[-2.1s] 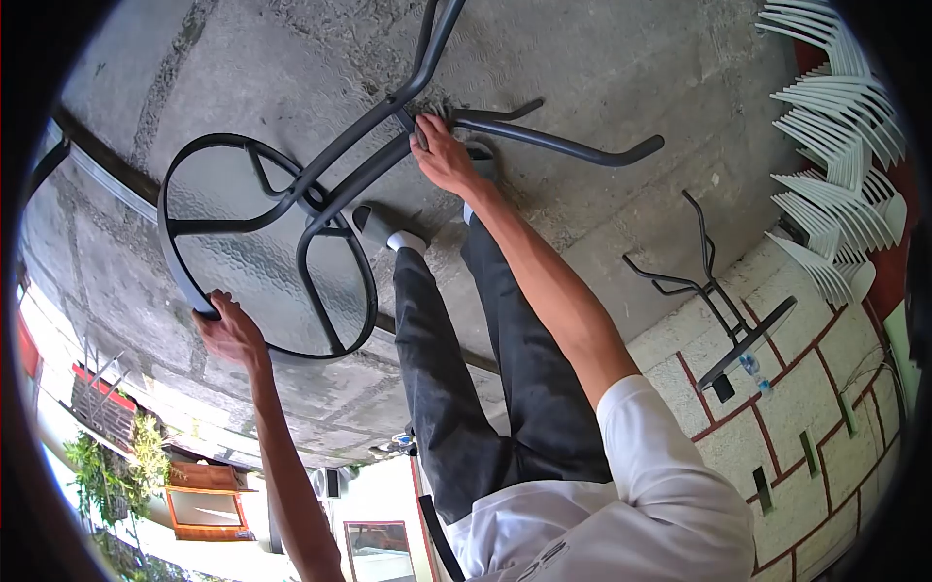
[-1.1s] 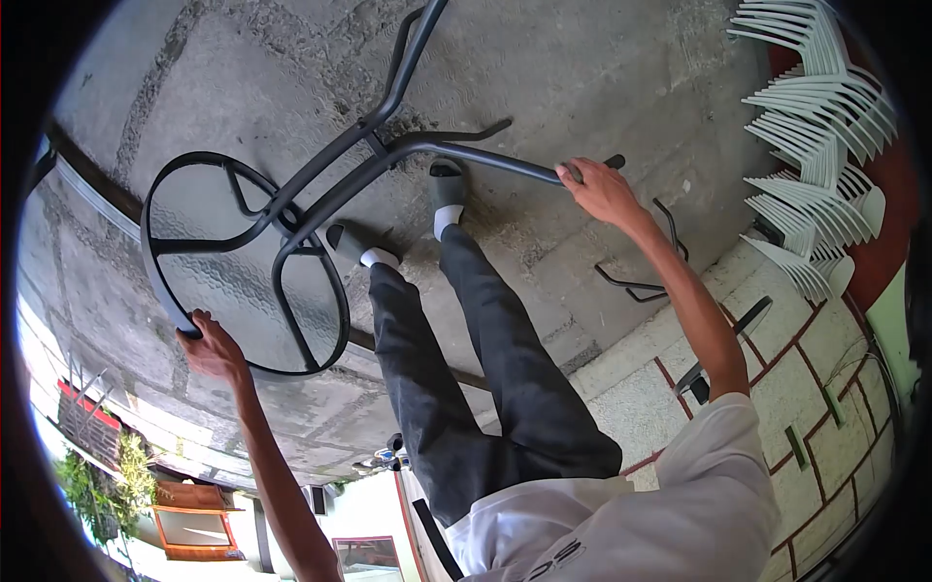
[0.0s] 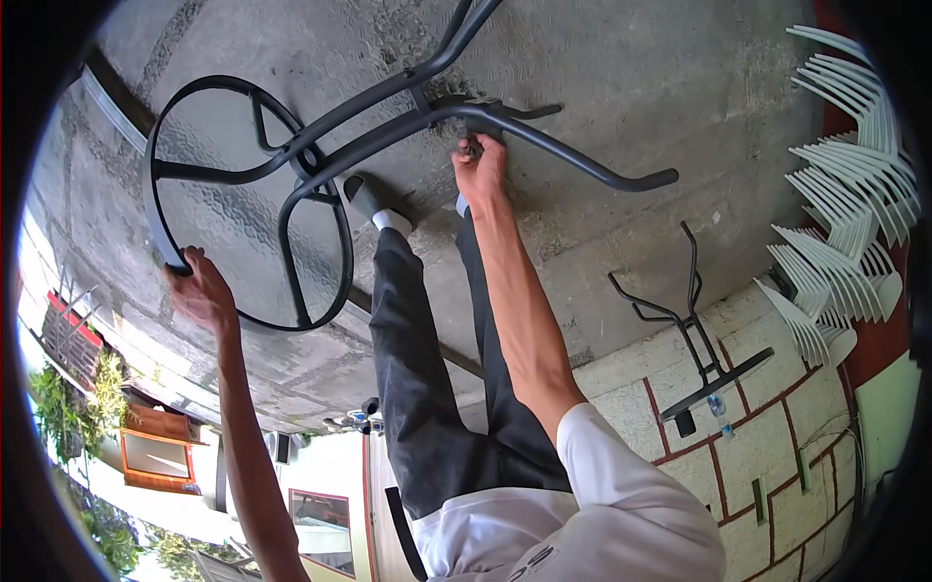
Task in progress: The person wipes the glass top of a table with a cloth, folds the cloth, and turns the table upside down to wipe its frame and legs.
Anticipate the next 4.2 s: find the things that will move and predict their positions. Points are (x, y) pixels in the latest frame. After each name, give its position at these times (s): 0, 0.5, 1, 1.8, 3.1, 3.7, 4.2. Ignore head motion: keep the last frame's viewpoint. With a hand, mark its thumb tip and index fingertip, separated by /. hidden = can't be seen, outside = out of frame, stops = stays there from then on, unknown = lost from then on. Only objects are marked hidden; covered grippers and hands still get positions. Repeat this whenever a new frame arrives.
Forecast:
round glass-top table with dark metal legs: (313, 164) (261, 191) (251, 205) (257, 210) (266, 237) stops
gray cleaning cloth: (478, 140) (493, 104) (436, 122) (321, 181) (302, 223) (300, 293) (341, 300)
left hand: (185, 245)/(189, 256) (189, 252)/(190, 264) (191, 256)/(192, 267) (194, 256)/(189, 269) (231, 305)/(225, 310) (217, 287)/(205, 296) (222, 296)/(212, 302)
right hand: (477, 134)/(475, 130) (475, 130)/(490, 93) (409, 150)/(425, 106) (317, 219)/(304, 178) (313, 260)/(296, 229) (313, 327)/(292, 304) (339, 312)/(337, 295)

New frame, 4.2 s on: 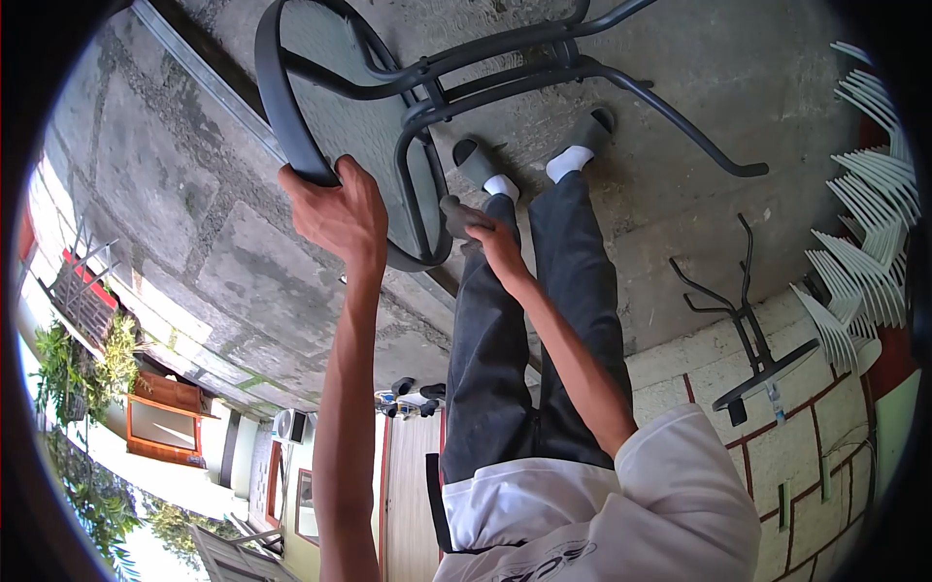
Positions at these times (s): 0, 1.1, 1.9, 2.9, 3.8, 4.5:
round glass-top table with dark metal legs: (434, 90) (442, 98) (396, 128) (427, 94) (450, 44) (460, 43)
gray cleaning cloth: (463, 218) (415, 142) (450, 148) (504, 91) (634, 49) (645, 97)
left hand: (338, 163)/(313, 174) (337, 153)/(316, 173) (345, 192)/(323, 201) (338, 182)/(313, 184) (322, 106)/(306, 125) (323, 95)/(305, 123)
right hand: (463, 229)/(455, 215) (432, 119)/(421, 120) (468, 131)/(449, 123) (537, 89)/(518, 71) (637, 54)/(633, 37) (651, 118)/(650, 87)

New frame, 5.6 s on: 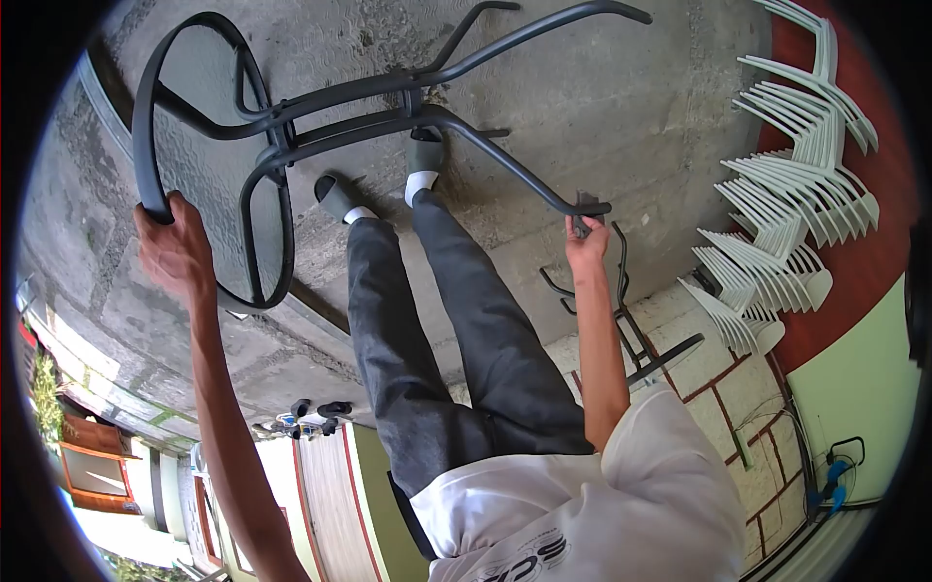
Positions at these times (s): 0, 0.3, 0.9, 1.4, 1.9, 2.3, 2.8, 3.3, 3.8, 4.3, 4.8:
round glass-top table with dark metal legs: (284, 134) (274, 139) (243, 149) (228, 136) (244, 125) (247, 120) (241, 124) (242, 122) (251, 114) (256, 129) (274, 115)
gray cleaning cloth: (585, 210) (406, 121) (266, 53) (169, 107) (174, 138) (183, 137) (228, 160) (243, 157) (261, 112) (182, 98) (231, 122)
left hand: (172, 190)/(162, 214) (172, 194)/(163, 215) (173, 199)/(164, 213) (180, 202)/(161, 215) (183, 204)/(161, 206) (175, 195)/(155, 204) (180, 204)/(159, 205) (183, 207)/(160, 207) (180, 199)/(162, 214) stops
right hand: (582, 216)/(585, 203) (429, 137)/(428, 125) (261, 54)/(276, 34) (167, 120)/(168, 72) (171, 147)/(161, 117) (196, 150)/(180, 123) (222, 174)/(217, 149) (243, 159)/(232, 144) (247, 154)/(250, 116) (183, 83)/(184, 80) (228, 131)/(233, 130)

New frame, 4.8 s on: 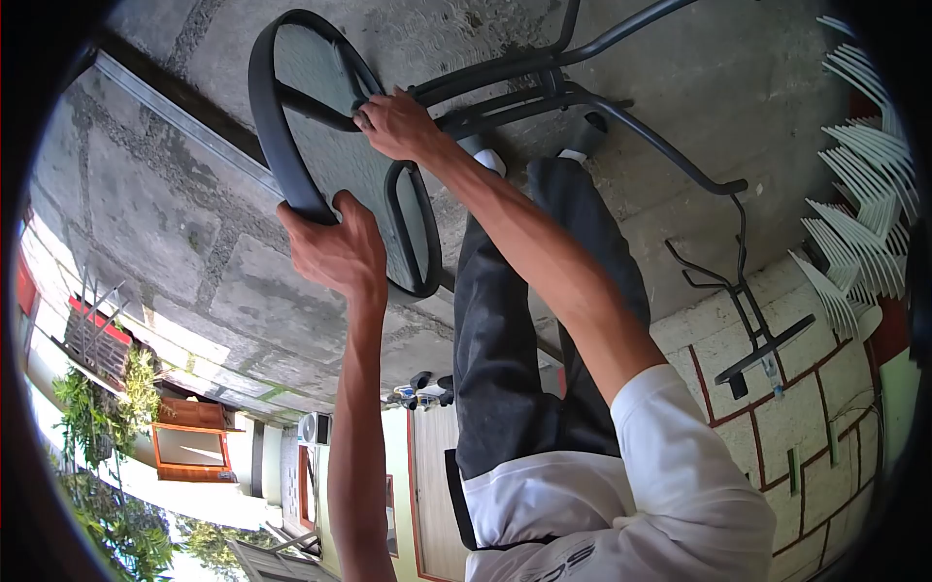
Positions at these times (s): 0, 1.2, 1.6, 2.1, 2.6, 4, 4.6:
round glass-top table with dark metal legs: (437, 105) (445, 105) (436, 106) (413, 96) (389, 97) (452, 105) (456, 107)
gray cleaning cloth: (363, 113) (450, 91) (554, 58) (527, 51) (414, 90) (631, 14) outside
left hand: (332, 199)/(317, 218) (314, 182)/(301, 202) (311, 187)/(306, 210) (334, 201)/(310, 211) (337, 209)/(314, 209) (320, 196)/(311, 215) (317, 199)/(304, 215)
right hand: (362, 122)/(365, 122) (489, 110)/(459, 98) (594, 89)/(566, 64) (510, 70)/(512, 52) (406, 95)/(421, 99) (650, 41)/(631, 20) outside

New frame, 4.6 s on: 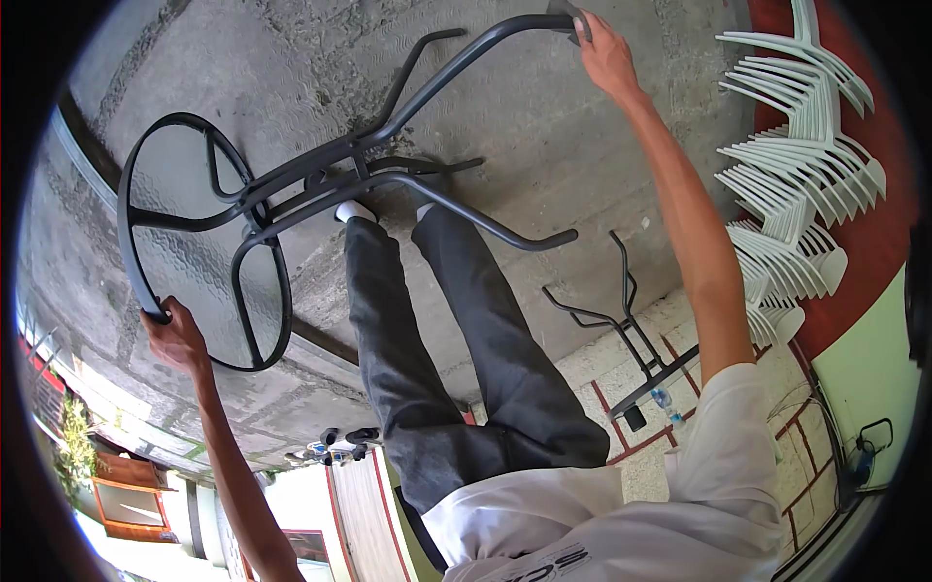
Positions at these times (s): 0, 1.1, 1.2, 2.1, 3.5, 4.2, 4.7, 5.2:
round glass-top table with dark metal legs: (259, 212) (250, 217) (245, 215) (245, 217) (251, 212) (229, 220) (193, 239) (174, 255)
gray cleaning cloth: (568, 17) (368, 141) (356, 147) (424, 118) (492, 51) (348, 156) (315, 143) (241, 198)
right hand: (576, 24)/(577, 9) (354, 171)/(360, 145) (353, 162)/(357, 150) (371, 119)/(404, 112) (473, 57)/(512, 40) (354, 168)/(348, 157) (320, 164)/(329, 157) (250, 213)/(250, 192)

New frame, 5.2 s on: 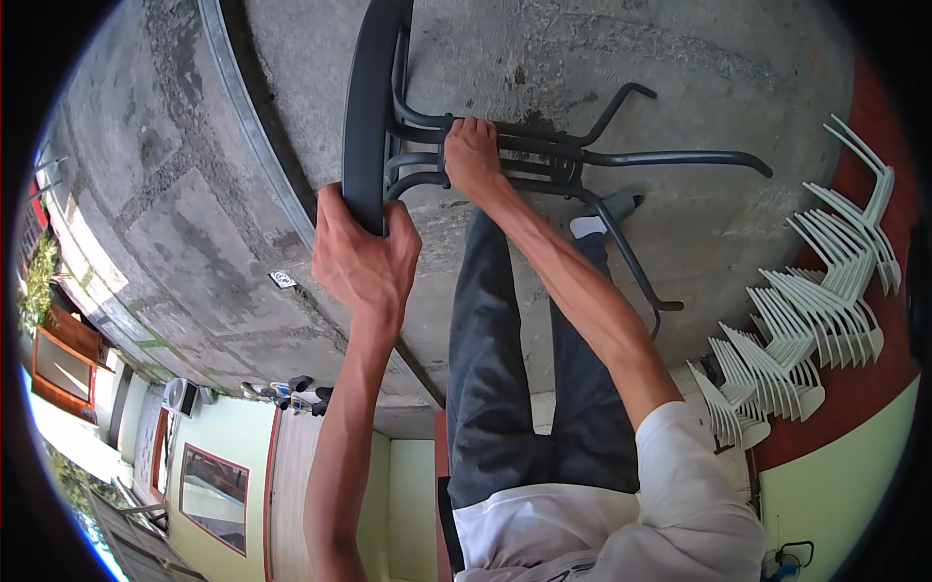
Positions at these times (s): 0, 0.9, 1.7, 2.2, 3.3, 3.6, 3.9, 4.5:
round glass-top table with dark metal legs: (434, 151) (493, 189) (431, 206) (408, 232) (422, 225) (418, 213) (440, 202) (433, 135)
gray cleaning cloth: (450, 128) (543, 278) (435, 173) hidden (468, 188) (450, 159) (478, 168) (462, 121)
left hand: (381, 204)/(352, 198) (382, 194)/(348, 211) (382, 197)/(349, 207) (382, 216)/(352, 218) (382, 208)/(355, 222) (383, 203)/(353, 225) (383, 203)/(353, 217) (380, 202)/(348, 193)
right hand: (455, 150)/(462, 128) (549, 275)/(537, 263) (441, 201)/(422, 184) (412, 169)/(405, 154) (485, 198)/(462, 182) (462, 195)/(441, 166) (514, 176)/(481, 152) (497, 118)/(464, 123)

